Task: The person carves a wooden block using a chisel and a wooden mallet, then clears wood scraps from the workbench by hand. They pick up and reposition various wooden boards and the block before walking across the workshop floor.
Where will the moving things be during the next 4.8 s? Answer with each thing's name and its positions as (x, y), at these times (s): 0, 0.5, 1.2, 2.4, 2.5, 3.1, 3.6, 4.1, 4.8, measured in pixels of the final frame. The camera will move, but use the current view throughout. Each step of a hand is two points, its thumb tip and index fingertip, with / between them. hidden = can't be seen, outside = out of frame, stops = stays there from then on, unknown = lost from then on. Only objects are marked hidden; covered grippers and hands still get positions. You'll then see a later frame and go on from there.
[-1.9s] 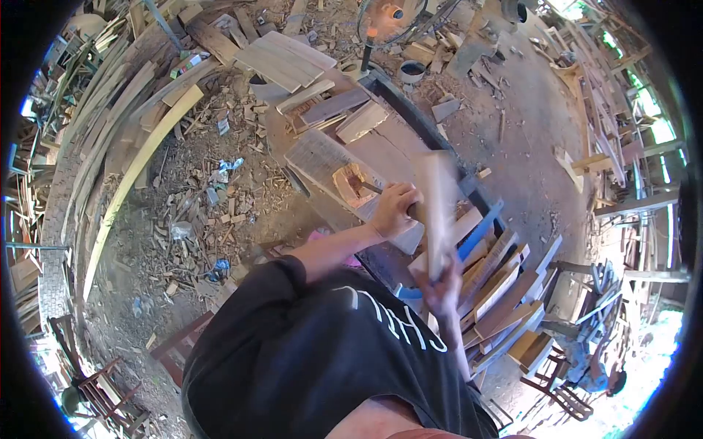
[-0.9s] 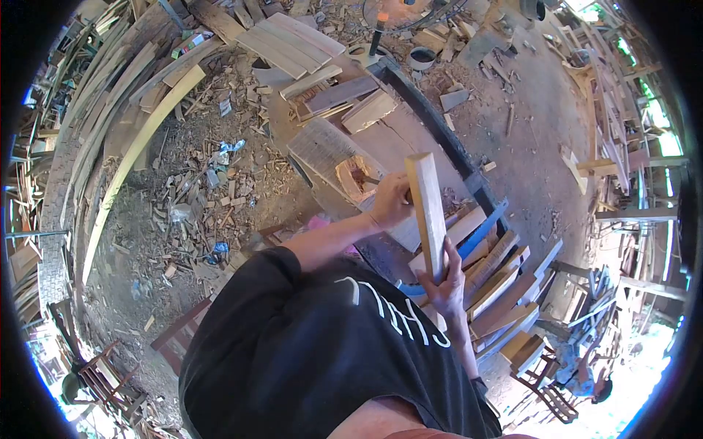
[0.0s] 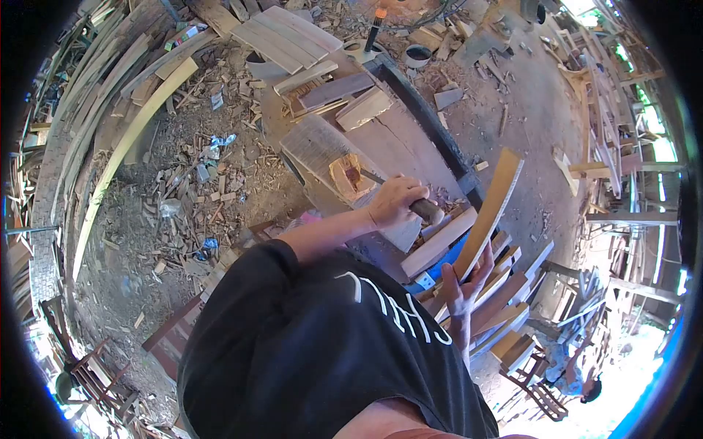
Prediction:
wooden-handled chisel: (415, 204) (409, 185) (404, 169) (412, 170) (413, 169) (418, 180) (412, 189) (404, 197) (405, 186)
curved wooden slat mallet: (485, 225) (518, 224) (444, 195) (488, 188) (551, 214) (465, 188) (535, 195) (532, 195) (506, 189)
left hand: (420, 210)/(425, 200) (421, 191)/(417, 179) (416, 174)/(411, 163) (420, 173)/(418, 161) (422, 172)/(420, 160) (425, 181)/(423, 173) (421, 199)/(422, 186) (416, 201)/(413, 194) (414, 193)/(408, 183)
right hand: (444, 266)/(485, 240) (466, 263)/(517, 234) (449, 244)/(483, 212) (467, 232)/(495, 202) (485, 232)/(521, 204) (449, 238)/(477, 204) (496, 232)/(534, 209) (492, 233)/(526, 209) (467, 240)/(506, 202)

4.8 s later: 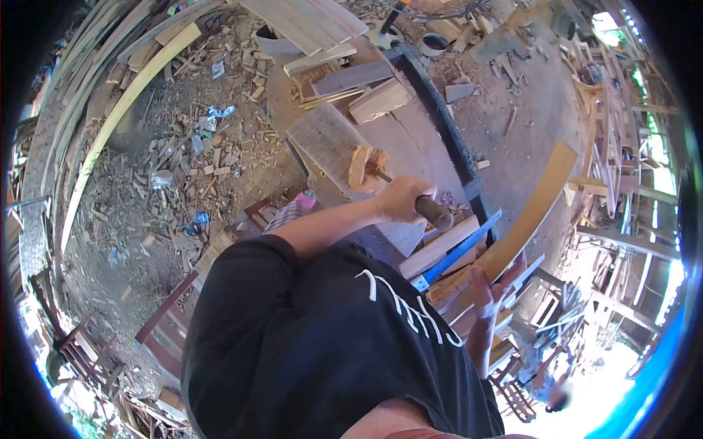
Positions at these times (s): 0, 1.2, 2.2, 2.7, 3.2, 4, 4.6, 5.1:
wooden-handled chisel: (421, 202) (429, 197) (431, 195) (410, 212) (414, 200) stops
curved wooden slat mallet: (522, 228) (544, 278) (552, 258) (485, 232) (479, 222) (485, 265) (499, 241) (520, 261)
left hand: (429, 211)/(424, 201) (444, 200)/(436, 192) (445, 197)/(439, 190) (414, 225)/(417, 211) (421, 208)/(420, 200) (412, 211)/(415, 201) (422, 208)/(421, 199) (420, 201)/(417, 196)
right hand: (476, 270)/(519, 241) (476, 277)/(500, 264) (491, 270)/(528, 248) (461, 269)/(488, 238) (452, 274)/(481, 249) (447, 289)/(481, 265) (445, 284)/(481, 261) (463, 281)/(512, 268)

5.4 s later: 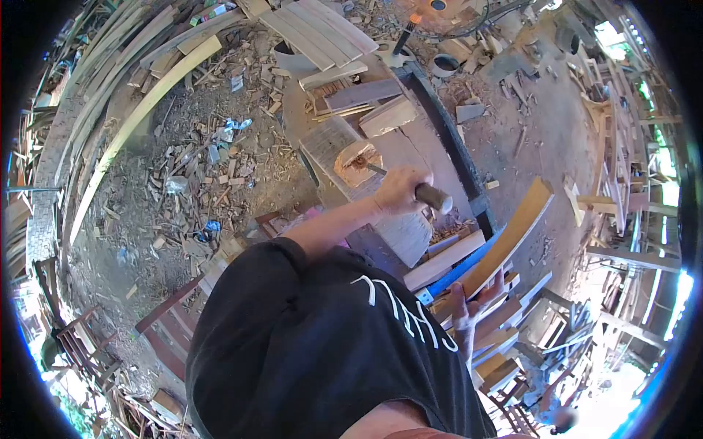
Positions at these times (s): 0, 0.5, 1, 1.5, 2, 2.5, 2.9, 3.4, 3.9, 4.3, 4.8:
wooden-handled chisel: (417, 190) (397, 138) (409, 171) (409, 180) (405, 183) (397, 159) (397, 171) (398, 178) (405, 164) (398, 187) (400, 186)
curved wooden slat mallet: (503, 244) (530, 208) (436, 202) (503, 233) (487, 229) (440, 213) (419, 211) (492, 270) (470, 237) (501, 277) (497, 317)
left hand: (427, 198)/(424, 191) (417, 148)/(410, 143) (429, 182)/(423, 177) (421, 190)/(418, 183) (415, 192)/(415, 182) (411, 174)/(406, 163) (408, 183)/(406, 171) (408, 188)/(406, 176) (417, 171)/(413, 161) (409, 195)/(408, 181) (412, 195)/(410, 183)
right hand: (456, 285)/(497, 264) (472, 249)/(527, 230) (421, 259)/(452, 228) (441, 262)/(490, 240) (436, 261)/(496, 243) (404, 276)/(452, 264) (386, 259)/(427, 238) (414, 271)/(465, 256) (408, 263)/(465, 256) (421, 284)/(477, 281) (414, 288)/(435, 290)

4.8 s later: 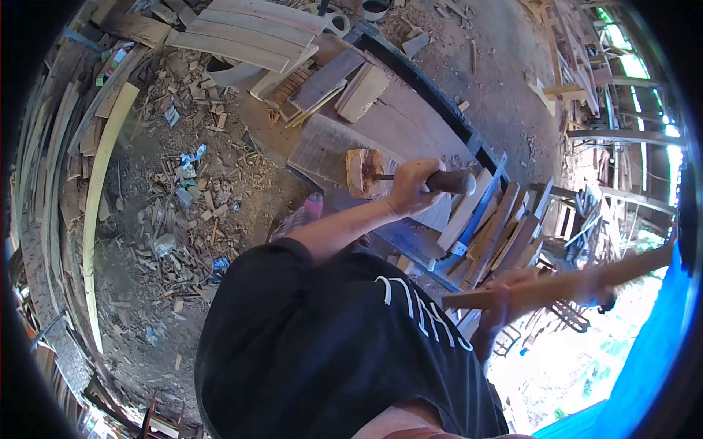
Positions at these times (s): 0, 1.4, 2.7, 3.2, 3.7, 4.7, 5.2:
wooden-handled chisel: (429, 181) (442, 205) (443, 222) (441, 210) (437, 198) stops
curved wooden slat mallet: (560, 286) (542, 266) (525, 267) (563, 312) (555, 310) (539, 281) (538, 317)
left hand: (443, 185)/(440, 176) (454, 216)/(452, 204) (447, 228)/(447, 220) (449, 221)/(455, 209) (451, 208)/(448, 197) (450, 203)/(448, 194) (450, 202)/(449, 192)
right hand: (491, 286)/(502, 274) (504, 296)/(518, 270) (478, 288)/(502, 274) (521, 314)/(547, 279) (506, 297)/(533, 270) (508, 289)/(523, 267) (505, 299)/(529, 281)

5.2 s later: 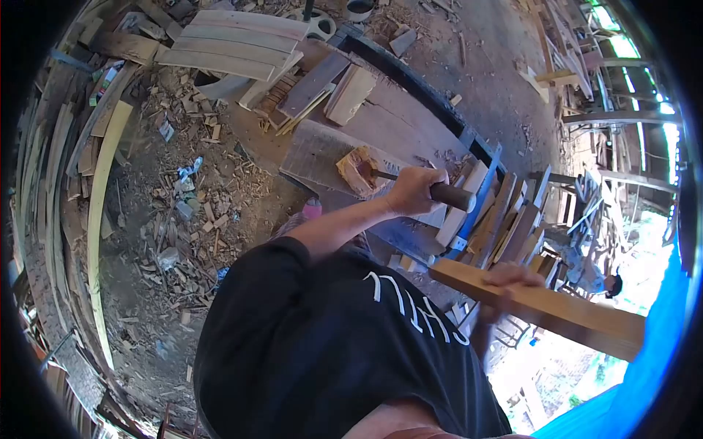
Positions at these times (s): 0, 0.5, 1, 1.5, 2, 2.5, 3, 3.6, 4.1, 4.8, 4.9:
wooden-handled chisel: (431, 191) (433, 187) (428, 194) (442, 209) (443, 207) (431, 201) (409, 201) (429, 217) (394, 216) (357, 209) (358, 210)
curved wooden slat mallet: (538, 307) (471, 223) (494, 225) (494, 228) (500, 233) stops
left hand: (442, 197)/(440, 187) (446, 195)/(443, 185) (432, 198)/(432, 187) (442, 212)/(450, 206) (444, 212)/(448, 203) (440, 202)/(437, 200) (425, 202)/(406, 196) (440, 211)/(434, 214) (412, 214)/(395, 210) (378, 205)/(357, 199) (378, 205)/(358, 198)
right hand: (502, 291)/(526, 272) (441, 266)/(459, 252) (469, 253)/(478, 245) (490, 235)/(506, 235) (543, 274)/(538, 251) (553, 361)/(547, 356) (578, 349)/(579, 334) (564, 361)/(589, 346) (566, 360)/(589, 358) (573, 348)/(577, 335) (574, 346)/(577, 337)

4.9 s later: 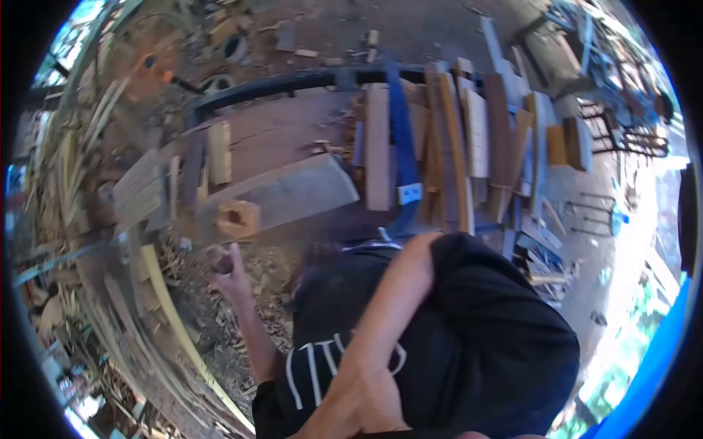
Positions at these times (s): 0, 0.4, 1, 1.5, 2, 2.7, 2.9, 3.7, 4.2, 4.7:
wooden-handled chisel: (221, 261) (212, 259) (207, 286) (196, 311) (170, 282) (164, 241) (181, 237) (244, 227) (235, 240) (163, 254)
curved wooden slat mallet: (455, 149) (455, 149) (455, 149) (455, 149) (455, 149) (455, 149) (455, 149) (455, 149) (454, 140) (432, 126)
hollowed wooden block: (238, 218) (238, 218) (227, 221) (193, 250) (217, 225) (230, 223) stops
left hand: (232, 247)/(223, 249) (218, 249)/(212, 250) (207, 272)/(209, 277) (198, 298)/(202, 305) (175, 270)/(178, 277) (177, 227)/(172, 233) (196, 225)/(191, 232) (264, 215)/(257, 223) (250, 230)/(243, 226) (172, 237)/(176, 242)
right hand: outside/(189, 420) outside/(214, 417) (234, 243)/(221, 200) (186, 234)/(190, 250) (233, 244)/(217, 204) (323, 217)/(329, 198) (404, 202)/(420, 187) (458, 191)/(474, 189) (459, 190)/(474, 182) (430, 180)/(426, 167)

